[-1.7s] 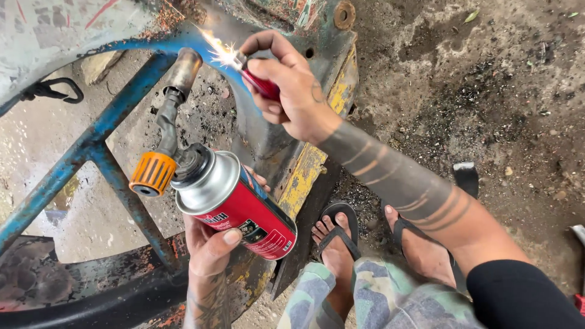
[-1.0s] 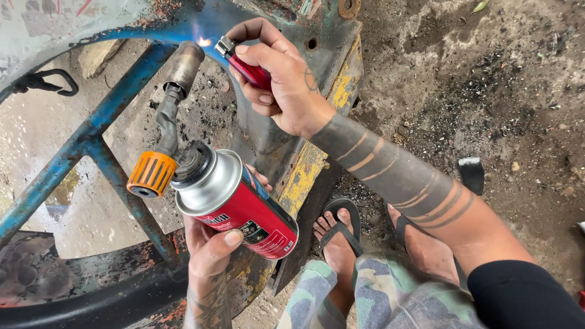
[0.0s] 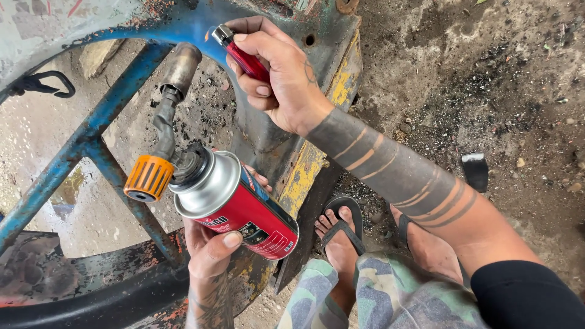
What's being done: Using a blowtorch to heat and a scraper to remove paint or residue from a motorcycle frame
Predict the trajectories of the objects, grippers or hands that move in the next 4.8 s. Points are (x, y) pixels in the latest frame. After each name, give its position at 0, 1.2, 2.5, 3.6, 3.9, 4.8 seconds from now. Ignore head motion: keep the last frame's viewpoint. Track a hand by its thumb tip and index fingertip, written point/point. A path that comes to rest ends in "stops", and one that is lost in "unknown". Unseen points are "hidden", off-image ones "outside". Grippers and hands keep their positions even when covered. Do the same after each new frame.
blowtorch with red gas canister: (214, 191) (215, 164) (207, 169) (216, 191) (220, 189) (213, 175)
red lighter: (242, 55) (195, 224) (166, 233) (256, 134) (261, 83) (524, 81)
left hand: (238, 237)/(219, 157) (246, 237)/(230, 207) (237, 244)/(225, 218) (236, 233)/(210, 176) (243, 232)/(219, 157) (238, 219)/(209, 152)
right hand: (245, 43)/(233, 29) (197, 185)/(162, 171) (177, 206)/(149, 180) (204, 160)/(212, 83) (251, 67)/(236, 42) (520, 89)/(548, 51)

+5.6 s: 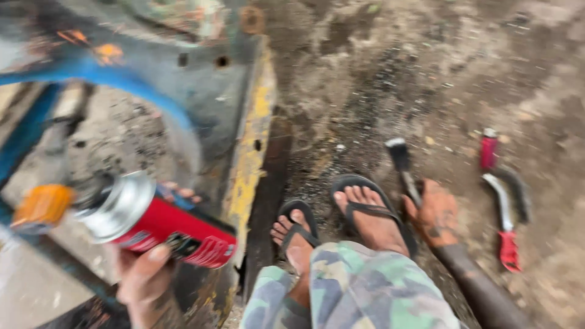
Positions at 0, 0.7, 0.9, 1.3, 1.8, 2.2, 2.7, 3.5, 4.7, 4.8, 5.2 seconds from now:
blowtorch with red gas canister: (128, 212) (147, 218) (142, 219) (145, 219) (143, 222) (141, 224) (148, 220) (143, 225) (141, 208) stops
metal scraper with black blade: (408, 179) (310, 127) (190, 126) (170, 118) (135, 101) (140, 106) (131, 124) (134, 114) (55, 108) (110, 114) (90, 110)
left hand: (165, 253)/(126, 189) (181, 256)/(140, 198) (175, 260)/(146, 202) (176, 255)/(145, 199) (175, 263)/(148, 203) (171, 266)/(148, 204) (180, 260)/(144, 192) (175, 265)/(136, 197) (174, 247)/(130, 181) (174, 244)/(128, 179) (172, 243)/(123, 180)
right hand: (406, 196)/(421, 187) (348, 168)/(347, 131) (267, 135)/(254, 108) (254, 131)/(239, 110) (239, 118)/(226, 102) (239, 120)/(226, 105) (240, 122)/(228, 106) (238, 112)/(229, 96) (217, 109)/(194, 89) (240, 112)/(225, 95) (228, 107)/(217, 94)

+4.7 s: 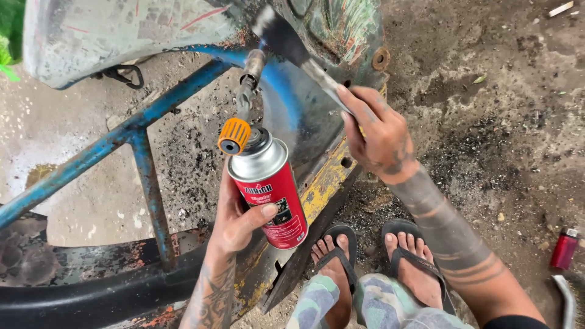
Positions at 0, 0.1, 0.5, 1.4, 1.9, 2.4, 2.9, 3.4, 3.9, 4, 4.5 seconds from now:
blowtorch with red gas canister: (260, 168) (257, 166) (258, 168) (252, 173) (253, 173) (252, 175) stops
metal scraper with black blade: (313, 69) (331, 87) (319, 79) (320, 79) (330, 92) (332, 97) (335, 98) (326, 91) (322, 78) (305, 65) (303, 68)
left hand: (278, 210)/(256, 144) (276, 208)/(253, 141) (275, 207)/(250, 140) (271, 211)/(241, 144) (272, 214)/(244, 146) (270, 216)/(242, 148) (269, 214)/(240, 147) (269, 214)/(240, 148) (271, 216)/(241, 150) stops
right hand: (349, 112)/(338, 91) (361, 122)/(355, 104) (353, 115)/(348, 101) (353, 116)/(350, 103) (360, 125)/(358, 113) (357, 126)/(353, 116) (359, 126)/(356, 114) (353, 122)/(350, 111) (352, 112)/(347, 101) (341, 103)/(336, 92) (339, 105)/(335, 94)

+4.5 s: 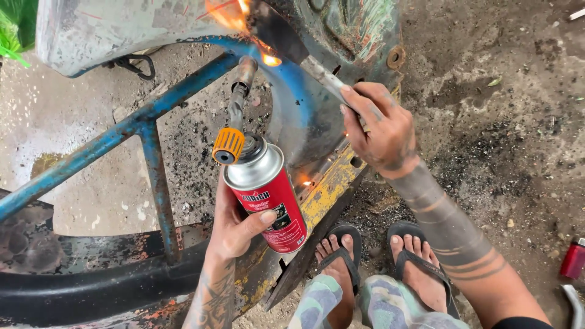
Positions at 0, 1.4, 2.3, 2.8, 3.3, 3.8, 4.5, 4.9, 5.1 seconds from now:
blowtorch with red gas canister: (255, 174) (252, 178) (264, 166) (265, 155) (249, 158) (237, 154) (229, 144) (216, 125) (214, 123)
metal scraper with black blade: (314, 67) (326, 86) (329, 78) (329, 75) (323, 79) (323, 82) (292, 34) (317, 53) (295, 20)
left hand: (277, 216)/(248, 151) (271, 218)/(245, 153) (285, 210)/(258, 143) (288, 201)/(257, 131) (272, 201)/(240, 132) (261, 199)/(231, 131) (251, 191)/(220, 118) (240, 176)/(209, 106) (234, 177)/(207, 104)
right hand: (348, 106)/(345, 94) (360, 119)/(354, 112) (357, 119)/(351, 103) (359, 119)/(351, 100) (356, 119)/(347, 102) (355, 121)/(346, 103) (337, 86)/(328, 57) (354, 102)/(347, 77) (342, 83)/(334, 51)

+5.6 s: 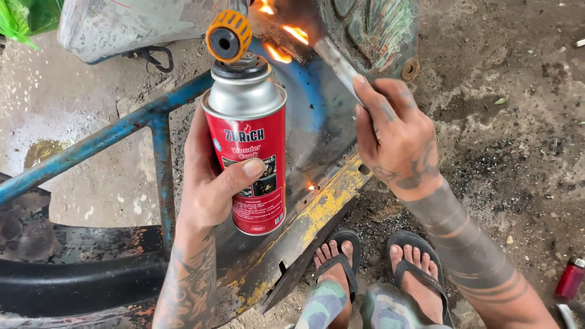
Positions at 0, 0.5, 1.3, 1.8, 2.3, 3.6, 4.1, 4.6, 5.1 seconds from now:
blowtorch with red gas canister: (244, 112) (243, 114) (226, 122) (219, 126) (220, 124) (225, 132) (224, 139) (252, 141) (268, 138)
metal scraper with black blade: (327, 49) (335, 65) (313, 30) (311, 32) (314, 32) (336, 74) (349, 82) (368, 95) (368, 111)
left hand: (256, 169)/(239, 95) (256, 170)/(238, 97) (238, 178)/(220, 101) (232, 181)/(212, 104) (233, 179)/(213, 104) (236, 186)/(218, 117) (232, 190)/(216, 122) (259, 192)/(247, 126) (274, 189)/(261, 124)
right hand: (365, 105)/(360, 79) (370, 111)/(365, 87) (358, 91)/(348, 66) (355, 90)/(347, 66) (357, 86)/(351, 62) (378, 113)/(368, 94) (386, 115)/(378, 101) (395, 128)/(395, 113) (389, 144)/(390, 128)

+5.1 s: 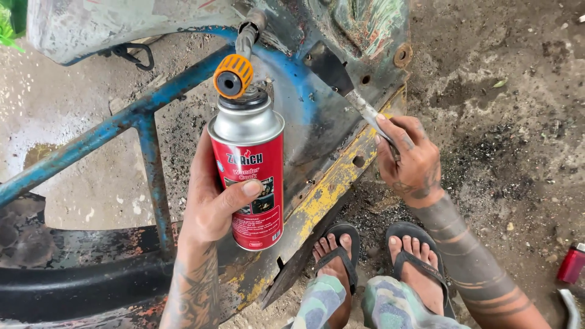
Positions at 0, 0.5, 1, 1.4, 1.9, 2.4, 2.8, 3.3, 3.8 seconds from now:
blowtorch with red gas canister: (247, 135) (267, 154) (274, 156) (276, 157) (274, 155) (274, 160) (271, 161) (270, 164) (264, 166)
metal scraper with black blade: (356, 100) (358, 98) (355, 109) (358, 110) (362, 110) (359, 102) (354, 104) (362, 99) (339, 96)
left hand: (255, 188)/(241, 120) (272, 200)/(261, 141) (281, 197)/(274, 148) (283, 197)/(276, 148) (280, 198)/(272, 147) (281, 202)/(272, 151) (279, 203)/(268, 148) (276, 205)/(263, 146) (271, 206)/(260, 152)
right hand: (379, 134)/(380, 117) (382, 136)/(383, 117) (379, 144)/(373, 126) (383, 144)/(375, 129) (389, 147)/(381, 128) (387, 142)/(389, 132) (386, 140)/(383, 132) (391, 133)/(387, 126) (372, 130)/(363, 119)

